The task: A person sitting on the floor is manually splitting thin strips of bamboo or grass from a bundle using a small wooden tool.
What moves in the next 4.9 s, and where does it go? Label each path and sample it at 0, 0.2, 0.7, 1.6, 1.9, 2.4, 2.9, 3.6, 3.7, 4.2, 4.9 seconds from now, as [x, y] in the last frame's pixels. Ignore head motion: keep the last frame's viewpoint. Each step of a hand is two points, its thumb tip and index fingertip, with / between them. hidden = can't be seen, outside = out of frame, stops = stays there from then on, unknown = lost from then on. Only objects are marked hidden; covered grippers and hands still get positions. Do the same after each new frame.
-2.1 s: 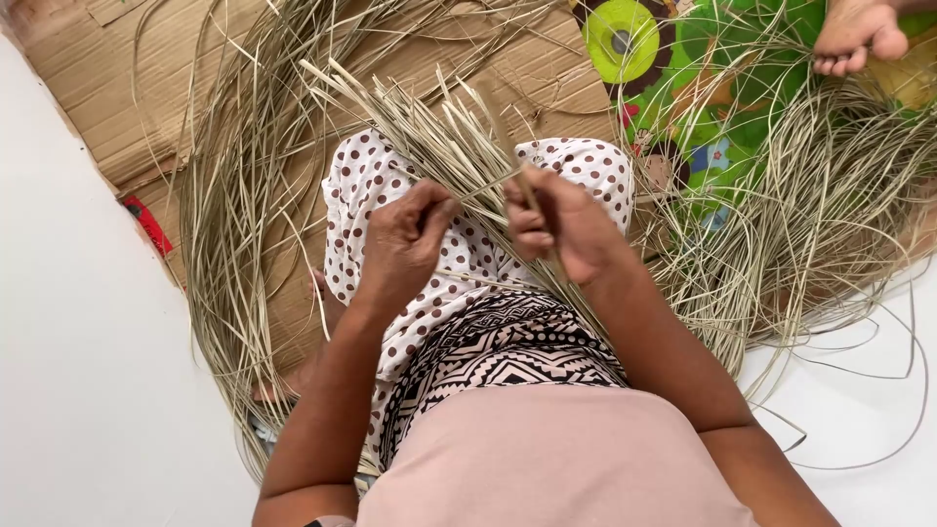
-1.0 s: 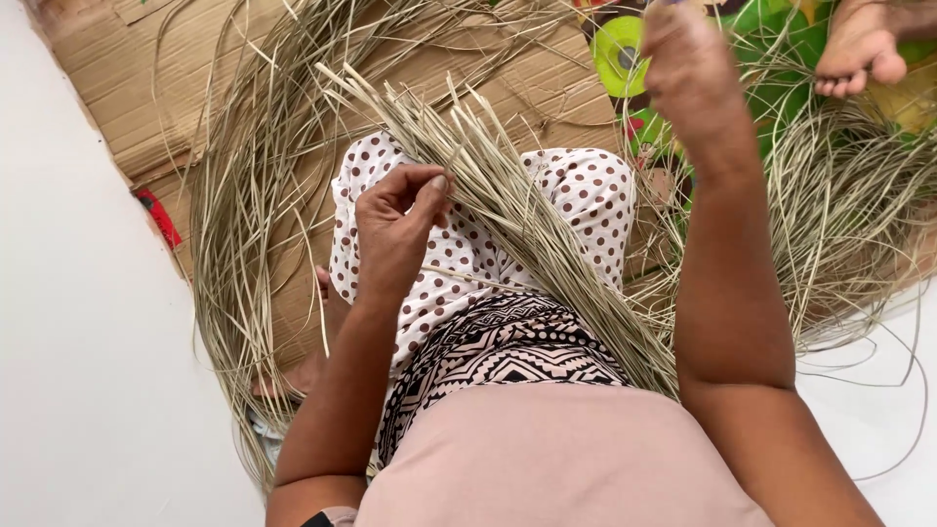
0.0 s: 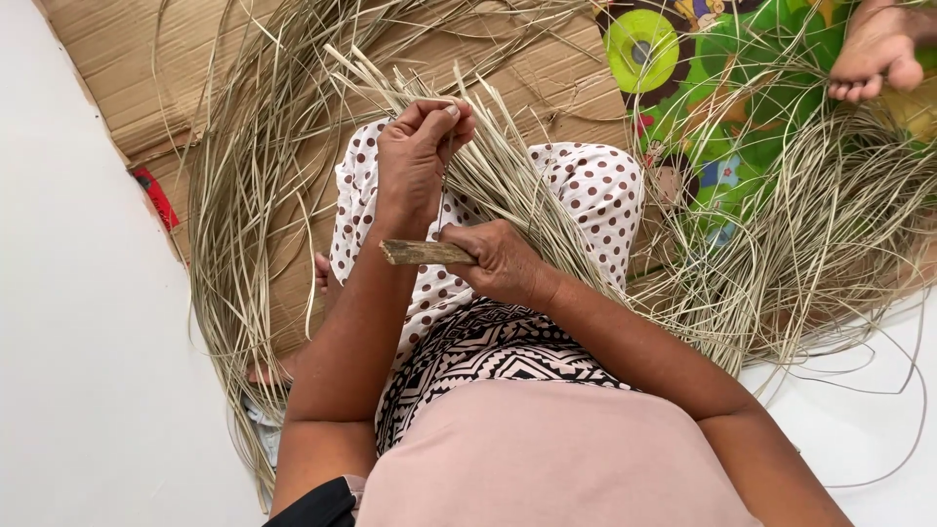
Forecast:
flat wooden scraper stick: [430, 253] [441, 243] [766, 74] [570, 119] [504, 162] [528, 177] [543, 170] [537, 170] [530, 173] [531, 204] [558, 138]
long thin dried grass strip: [444, 183] [454, 93] [575, 127] [517, 155] [493, 171] [478, 181] [446, 189] [430, 196] [438, 195] [501, 209] [502, 179]
left hand: [451, 113]/[452, 108] [457, 109]/[458, 104] [490, 184]/[489, 188] [467, 179]/[470, 184] [466, 185]/[472, 188] [436, 201]/[443, 207] [349, 226]/[355, 229] [310, 245]/[313, 243] [375, 229]/[362, 199] [477, 173]/[484, 177] [481, 198]/[491, 196]
right hand: [445, 265]/[449, 264] [453, 246]/[473, 263] outside/[789, 32] [575, 110]/[568, 148] [515, 165]/[509, 184] [525, 151]/[530, 194] [549, 143]/[546, 187] [541, 144]/[542, 189] [533, 150]/[539, 194] [512, 208]/[531, 233] [522, 145]/[517, 164]

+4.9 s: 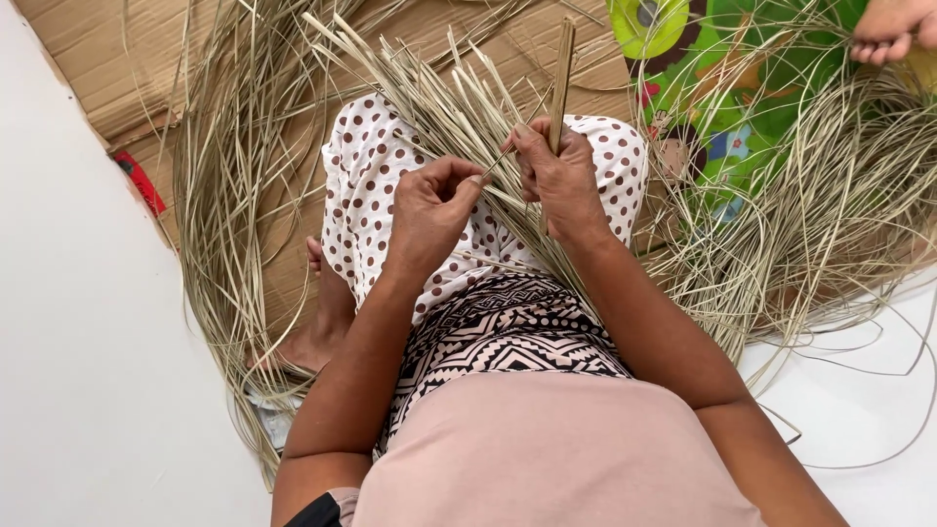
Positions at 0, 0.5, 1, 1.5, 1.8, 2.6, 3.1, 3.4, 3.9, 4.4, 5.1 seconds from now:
flat wooden scraper stick: [558, 117] [577, 141] [525, 125] [509, 168] [523, 197] [555, 161] [529, 151] [539, 180] [586, 156] [748, 93] [465, 179]
long thin dried grass strip: [498, 162] [503, 113] [506, 167] [496, 189] [488, 195] [479, 196] [528, 159] [514, 174] [479, 168] [506, 129] [471, 197]
left hand: [476, 184]/[486, 182] [478, 157]/[485, 153] [481, 196]/[491, 195] [480, 194]/[494, 199] [459, 215]/[471, 219] [401, 249]/[411, 254] [517, 165]/[526, 169] [496, 184]/[504, 195] [373, 210]/[383, 215] [270, 198]/[278, 204] [457, 199]/[466, 202]
right hand: [519, 125]/[513, 146] [593, 155]/[584, 177] [535, 143]/[541, 175] [504, 176]/[528, 202] [515, 168]/[533, 206] [559, 135]/[568, 187] [534, 152]/[561, 185] [542, 152]/[553, 198] [595, 122]/[595, 176] [783, 48]/[747, 116] [495, 197]/[468, 167]

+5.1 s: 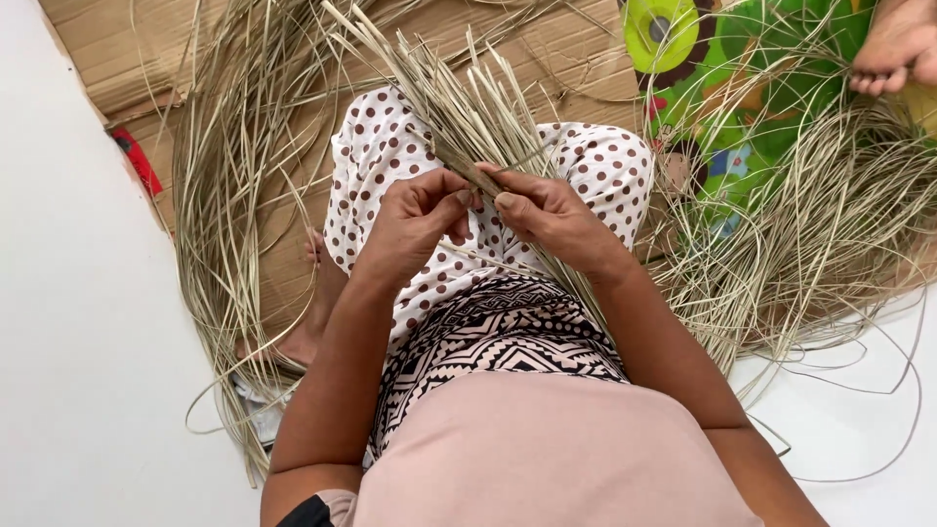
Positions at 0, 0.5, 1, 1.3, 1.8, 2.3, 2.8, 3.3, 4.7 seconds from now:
flat wooden scraper stick: [476, 177] [543, 110] [633, 92] [564, 123] [595, 138] [625, 137] [617, 143] [566, 259] [618, 111]
long thin dried grass strip: [480, 195] [454, 170] [397, 170] [511, 167] [521, 182] [544, 176] [524, 181] [551, 230] [509, 122]
left hand: [467, 196]/[475, 200] [352, 230]/[361, 226] [123, 162]/[131, 133] [500, 189]/[508, 189] [488, 214]/[504, 212] [520, 199]/[532, 190] [496, 194]/[511, 190] [481, 175]/[492, 164] [436, 124]/[455, 98]
right hand: [505, 196]/[479, 165] [553, 128]/[552, 105] [623, 96]/[601, 91] [517, 132]/[509, 143] [557, 135]/[559, 153] [569, 138]/[571, 162] [563, 155]/[551, 173] [515, 233]/[506, 227] [579, 115]/[570, 138]

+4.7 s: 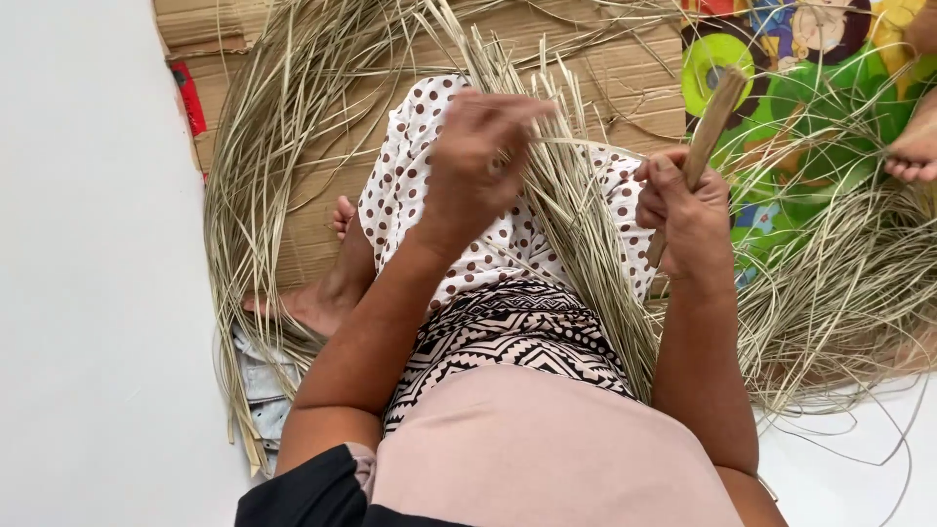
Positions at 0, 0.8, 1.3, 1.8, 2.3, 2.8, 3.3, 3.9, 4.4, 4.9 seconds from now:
flat wooden scraper stick: [698, 158] [824, 139] [767, 144] [655, 171] [558, 194] [719, 101] [579, 221] [735, 128] [640, 129] [612, 170]
long thin dried grass strip: [593, 145] [562, 146] [578, 150] [656, 152] [552, 197] [622, 190] [559, 225] [609, 199] [582, 207] [491, 208]
left hand: [524, 132]/[552, 111] [521, 188]/[528, 198] [453, 189]/[456, 190] [549, 194]/[550, 201] [559, 208]/[562, 214] [560, 239]/[562, 256] [549, 213]/[553, 231] [548, 233]/[553, 239] [539, 244]/[542, 264] [359, 206]/[336, 160]
right hand: [659, 153]/[644, 173] [786, 134]/[794, 117] [768, 105]/[750, 100] outside [547, 168]/[567, 190] [706, 87]/[692, 128] [570, 191]/[572, 208] [710, 118]/[689, 134] [614, 117]/[631, 146] [597, 156]/[605, 216]

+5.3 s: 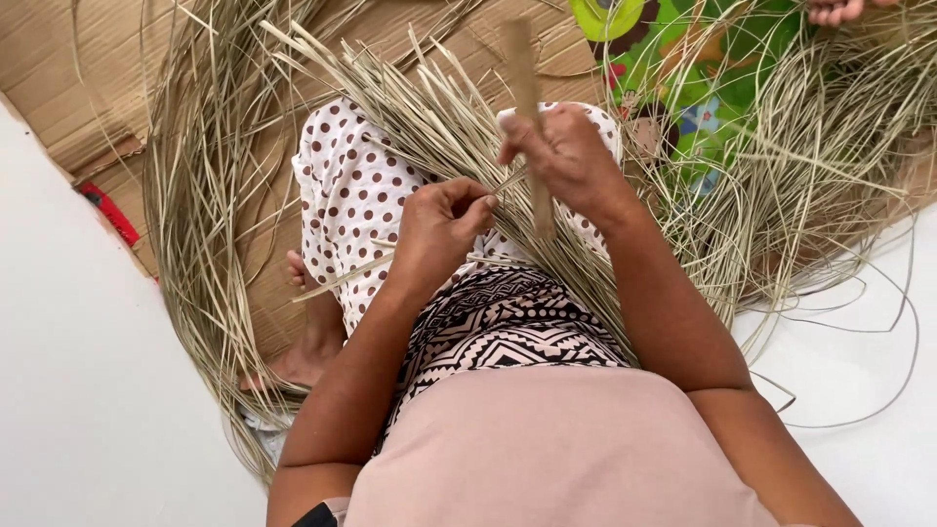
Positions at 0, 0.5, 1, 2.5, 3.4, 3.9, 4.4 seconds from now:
flat wooden scraper stick: [530, 129] [538, 134] [541, 82] [489, 147] [471, 143] [550, 76] [500, 220]
long thin dried grass strip: [507, 181] [515, 180] [513, 174] [486, 206] [483, 204] [514, 180] [475, 209]
left hand: [490, 205]/[497, 209] [502, 198]/[503, 201] [495, 211]/[497, 228] [482, 219]/[486, 216] [487, 220]/[480, 205] [487, 228]/[492, 240] [461, 202]/[464, 213]
right hand: [509, 119]/[512, 169] [518, 142]/[538, 177] [520, 82]/[535, 106] [471, 171]/[508, 197] [460, 166]/[505, 187] [526, 82]/[553, 116] [464, 215]/[466, 191]

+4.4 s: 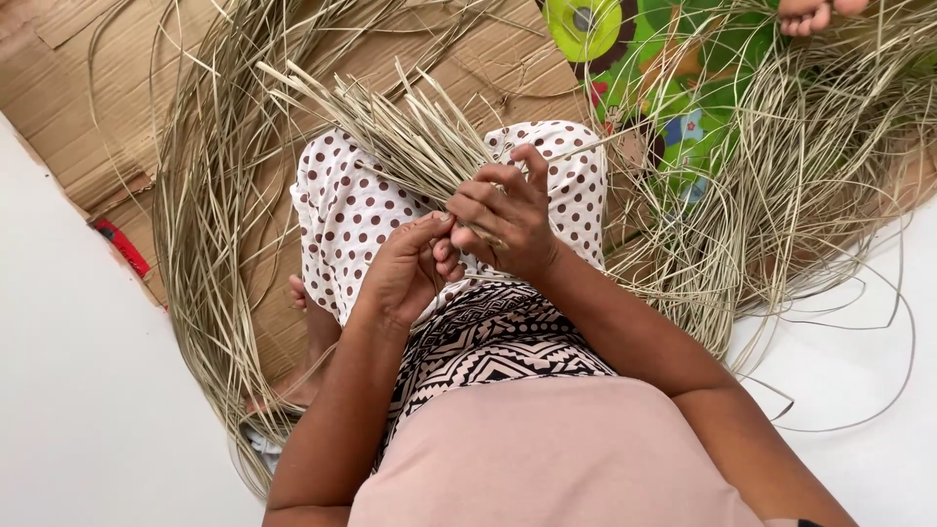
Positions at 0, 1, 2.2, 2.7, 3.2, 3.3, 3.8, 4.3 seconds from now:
flat wooden scraper stick: [477, 234] [474, 176] [419, 180] [540, 82] [457, 257] [458, 240] [576, 64] [473, 115]
long thin dried grass strip: [454, 225] [462, 214] [428, 226] [482, 191] [434, 260] [439, 252] [482, 178] [454, 216]
left hand: [442, 219]/[445, 230] [469, 231]/[475, 238] [434, 234]/[448, 242] [436, 263]/[441, 270] [428, 248]/[434, 254] [425, 248]/[438, 256] [435, 262]/[441, 266] [425, 271]/[433, 287]
right hand: [442, 232]/[444, 208] [458, 195]/[484, 219] [409, 199]/[444, 207] [517, 84]/[542, 113] [420, 230]/[438, 233] [421, 224]/[447, 235] [550, 76]/[545, 92] [443, 129]/[487, 138]

